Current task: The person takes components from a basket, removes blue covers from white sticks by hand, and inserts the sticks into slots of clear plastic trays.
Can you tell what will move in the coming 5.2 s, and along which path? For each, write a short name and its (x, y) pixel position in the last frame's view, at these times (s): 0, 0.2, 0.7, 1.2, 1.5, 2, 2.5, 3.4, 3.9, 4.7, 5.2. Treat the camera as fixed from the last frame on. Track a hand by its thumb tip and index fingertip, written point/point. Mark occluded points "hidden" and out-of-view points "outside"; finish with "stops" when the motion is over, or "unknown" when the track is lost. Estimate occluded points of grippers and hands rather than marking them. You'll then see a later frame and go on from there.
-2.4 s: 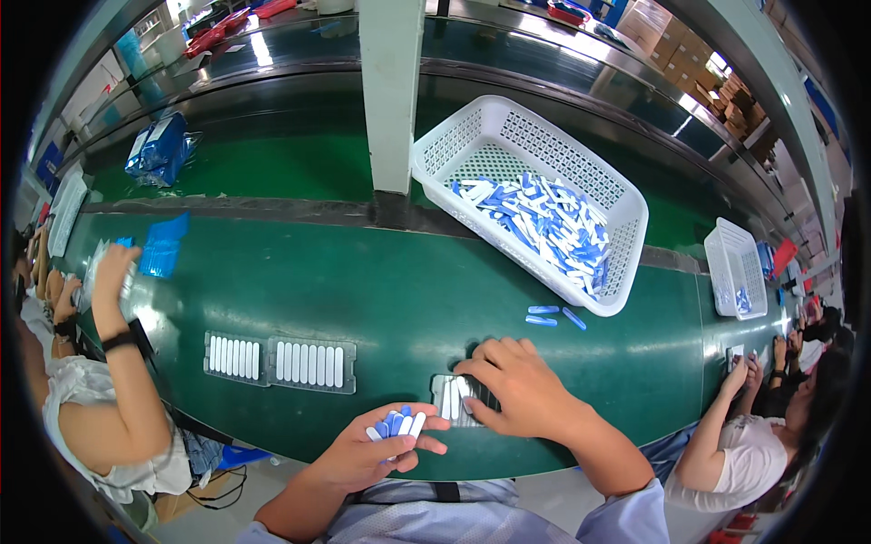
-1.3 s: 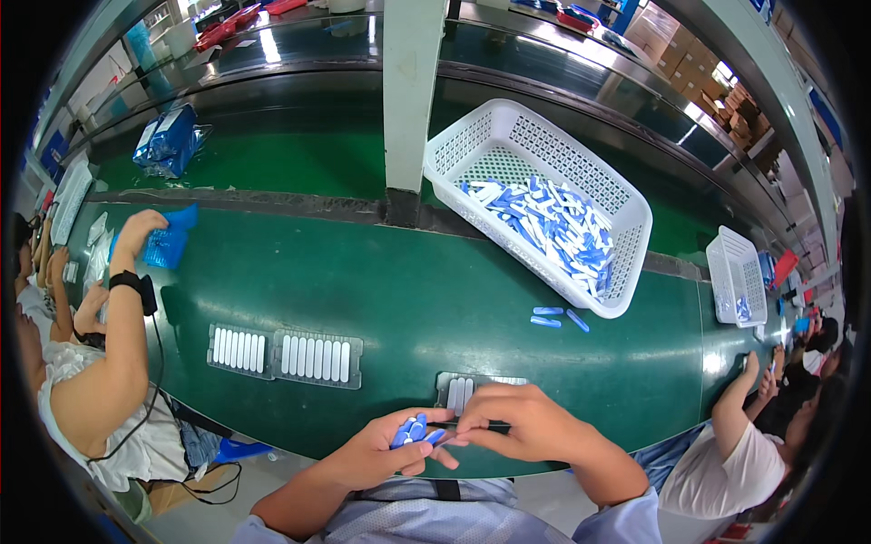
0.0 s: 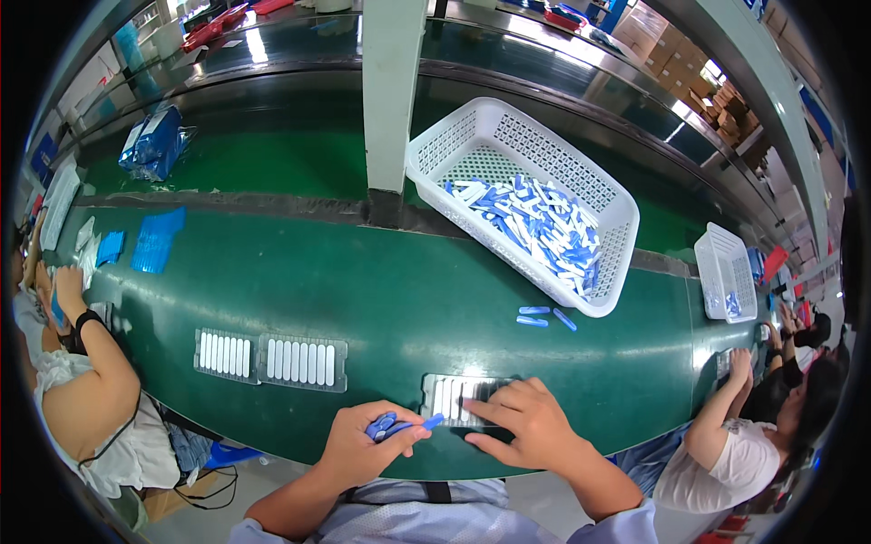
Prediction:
bunch of blue and white sticks: (391, 427) (417, 440) (407, 429) (397, 418) (391, 412) (407, 429) (398, 423) (414, 432) (419, 441) (414, 438) (421, 441)
blue and white stick: hidden (450, 439) (478, 389) (490, 382) (474, 382) hidden hidden hidden hidden hidden hidden
blue and white stick: hidden hidden hidden hidden hidden hidden hidden (441, 431) (460, 441) (450, 442) (459, 439)
left hand: (422, 430)/(424, 423) (447, 444)/(446, 436) (440, 432)/(447, 408) (440, 438)/(450, 418) (418, 432)/(432, 406) (429, 443)/(448, 418) (418, 445)/(433, 407) (429, 453)/(445, 402) (436, 459)/(448, 413) (437, 444)/(452, 445) (444, 447)/(455, 448)
right hand: (475, 441)/(472, 409) (467, 438)/(463, 422) (490, 398)/(496, 392) (503, 391)/(505, 384) (480, 381)/(485, 376) (467, 404)/(465, 377) (504, 405)/(501, 397) (451, 438)/(444, 416) (453, 452)/(454, 443) (450, 454)/(454, 440) (475, 446)/(456, 421)

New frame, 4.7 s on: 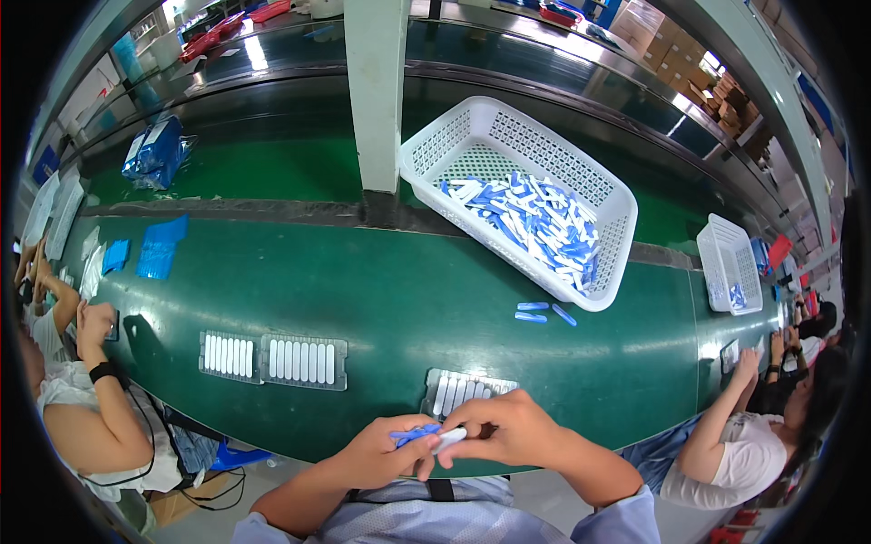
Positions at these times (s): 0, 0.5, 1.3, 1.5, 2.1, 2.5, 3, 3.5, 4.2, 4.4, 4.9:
clear slotted plastic tray: (471, 392) (471, 392) (471, 392) (471, 392) (471, 392) (471, 392) (471, 392) (467, 392) (241, 331) (227, 332) (228, 333)
bunch of blue and white sticks: (414, 435) (421, 439) (414, 430) (417, 429) (424, 430) (473, 442) (448, 446) (419, 464) (403, 438) (396, 434) (397, 416)
blue and white stick: (449, 439) (458, 436) (496, 403) (493, 404) (531, 394) (510, 401) (503, 400) hidden hidden hidden hidden
left hand: (437, 441)/(452, 442) (443, 444)/(455, 445) (432, 430)/(440, 432) (436, 431)/(447, 426) (438, 432)/(450, 426) (466, 452)/(486, 424) (453, 451)/(472, 425) (421, 461)/(445, 444) (411, 445)/(439, 427) (408, 440)/(434, 422) (409, 425)/(433, 409)
right hand: (448, 451)/(453, 437) (473, 443)/(453, 418) (505, 420)/(508, 399) (499, 448)/(508, 403) (551, 385)/(546, 384) (522, 400)/(516, 393) (514, 405)/(512, 383) (498, 428)/(499, 384) (284, 352)/(269, 303) (281, 348)/(264, 303) (289, 327)/(281, 294)

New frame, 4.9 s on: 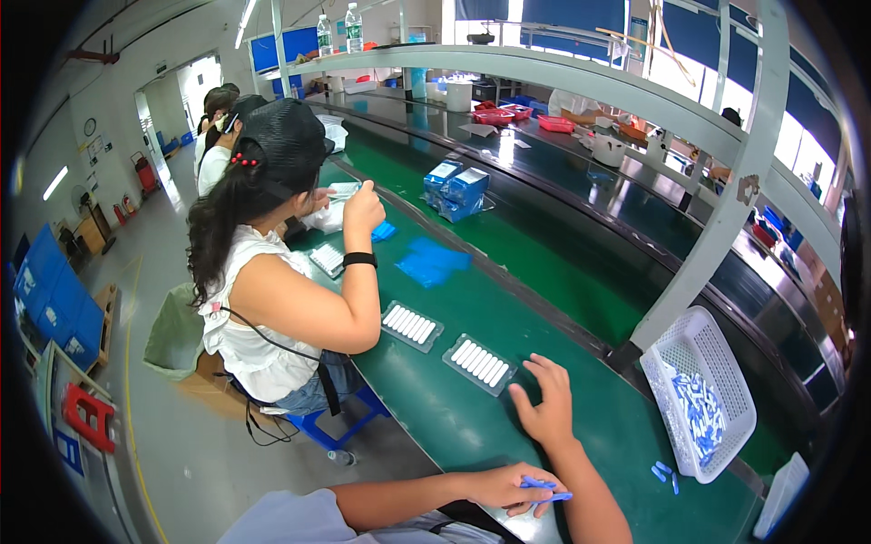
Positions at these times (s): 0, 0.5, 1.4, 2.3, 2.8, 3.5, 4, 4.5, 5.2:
bunch of blue and white sticks: (543, 488) (565, 485) (587, 470) (543, 464) (530, 482) (477, 455) (487, 451) (532, 403) (577, 379)
left hand: (551, 497)/(567, 497) (564, 501)/(548, 506) (598, 475)/(585, 485) (550, 470)/(547, 485) (554, 492)/(562, 488) (503, 447)/(504, 449) (515, 457)/(524, 454) (536, 420)/(544, 367) (512, 422)/(521, 404)
right hand: (517, 389)/(530, 365) (569, 494)/(570, 480) (607, 477)/(604, 469) (546, 499)/(581, 461) (534, 506)/(561, 474) (497, 475)/(484, 450) (493, 474)/(484, 460) (531, 418)/(524, 407) (573, 392)/(570, 381)

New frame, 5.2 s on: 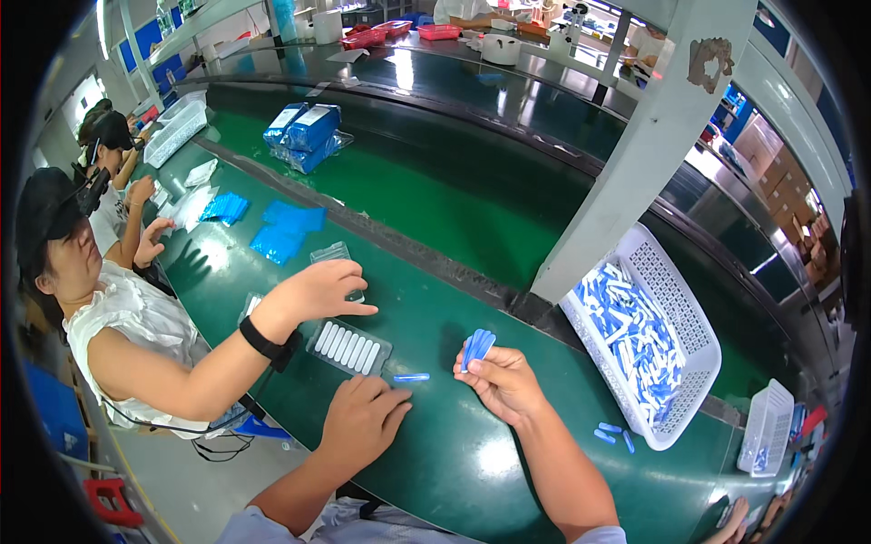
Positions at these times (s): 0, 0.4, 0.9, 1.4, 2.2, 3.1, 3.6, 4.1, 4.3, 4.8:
clear slotted plastic tray: (335, 267) (335, 267) (335, 267) (335, 267) (507, 402) (528, 436) (516, 440) (516, 452) stops
bunch of blue and white sticks: (476, 348) (473, 350) (444, 362) (460, 345) (562, 329) (448, 461) (430, 441) (446, 467) (458, 476) (432, 453)
left hand: (408, 410)/(413, 388) (416, 384)/(413, 380) (430, 378)/(427, 371) (448, 389)/(453, 363) (493, 438)/(503, 406) (465, 444)/(493, 450) (457, 449)/(463, 446) (469, 480)/(493, 468) (477, 492)/(498, 483) (454, 475)/(476, 452)
right hand: (473, 365)/(467, 352) (470, 367)/(464, 356) (444, 378)/(432, 370) (455, 363)/(445, 353) (562, 347)/(548, 329) (455, 489)/(460, 472) (513, 481)/(550, 441) (512, 493)/(525, 463) (493, 486)/(498, 467) (492, 472)/(497, 457)

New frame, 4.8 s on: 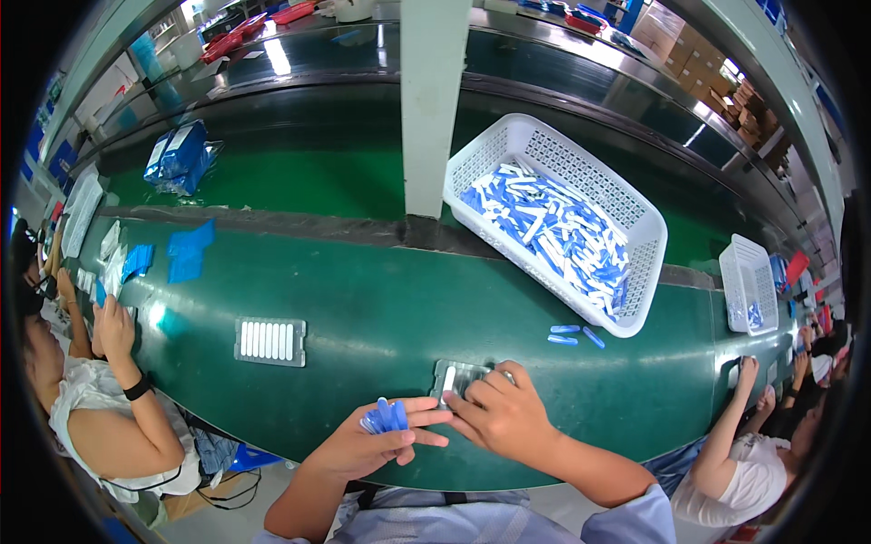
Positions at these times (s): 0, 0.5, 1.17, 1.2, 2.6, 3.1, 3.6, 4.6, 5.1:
bunch of blue and white sticks: (385, 418) (417, 446) (393, 439) (393, 439) (404, 428) (422, 436) (402, 430) (391, 433) (400, 439)
blue and white stick: hidden hidden hidden hidden hidden hidden (479, 387) (498, 402) (486, 390)
left hand: (414, 432)/(432, 401) (438, 460)/(466, 447) (410, 444)/(442, 428) (410, 445)/(443, 430) (428, 434)/(442, 425) (444, 441)/(462, 435) (424, 434)/(442, 427) (415, 440)/(435, 430) (422, 449)/(446, 433)
right hand: (458, 417)/(453, 400) (445, 443)/(442, 429) (471, 416)/(471, 399) (469, 416)/(469, 398) (473, 423)/(472, 388) (465, 431)/(461, 404) (484, 388)/(485, 379) (523, 408)/(515, 394) (491, 414)/(493, 408)

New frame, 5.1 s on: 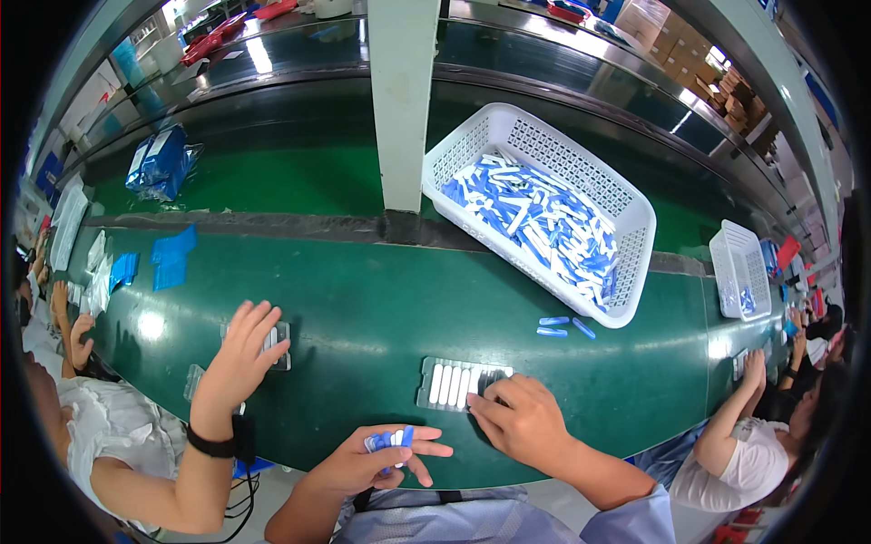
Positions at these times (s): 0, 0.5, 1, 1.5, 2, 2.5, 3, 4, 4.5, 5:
bunch of blue and white sticks: (389, 439) (417, 447) (384, 437) (419, 448) (388, 447) (399, 449) (408, 451) (383, 429) (362, 428) (335, 432)
blue and white stick: hidden hidden hidden (446, 440) (490, 395) hidden hidden hidden hidden hidden
blue and white stick: hidden hidden hidden hidden hidden hidden (449, 455) (503, 390) (498, 393) hidden
left hand: (412, 449)/(436, 432) (444, 454)/(467, 442) (408, 450)/(432, 427) (443, 456)/(468, 445) (413, 463)/(437, 439) (424, 468)/(446, 427) (438, 459)/(462, 453) (417, 425)/(433, 422) (395, 423)/(411, 418) (365, 428)/(381, 418)
right hand: (480, 410)/(482, 404) (454, 440)/(447, 422) (493, 383)/(486, 344) (464, 434)/(460, 424) (500, 390)/(499, 383) (500, 384)/(501, 359) (472, 451)/(461, 447) (506, 393)/(504, 380) (501, 391)/(501, 359) (498, 417)/(505, 375)

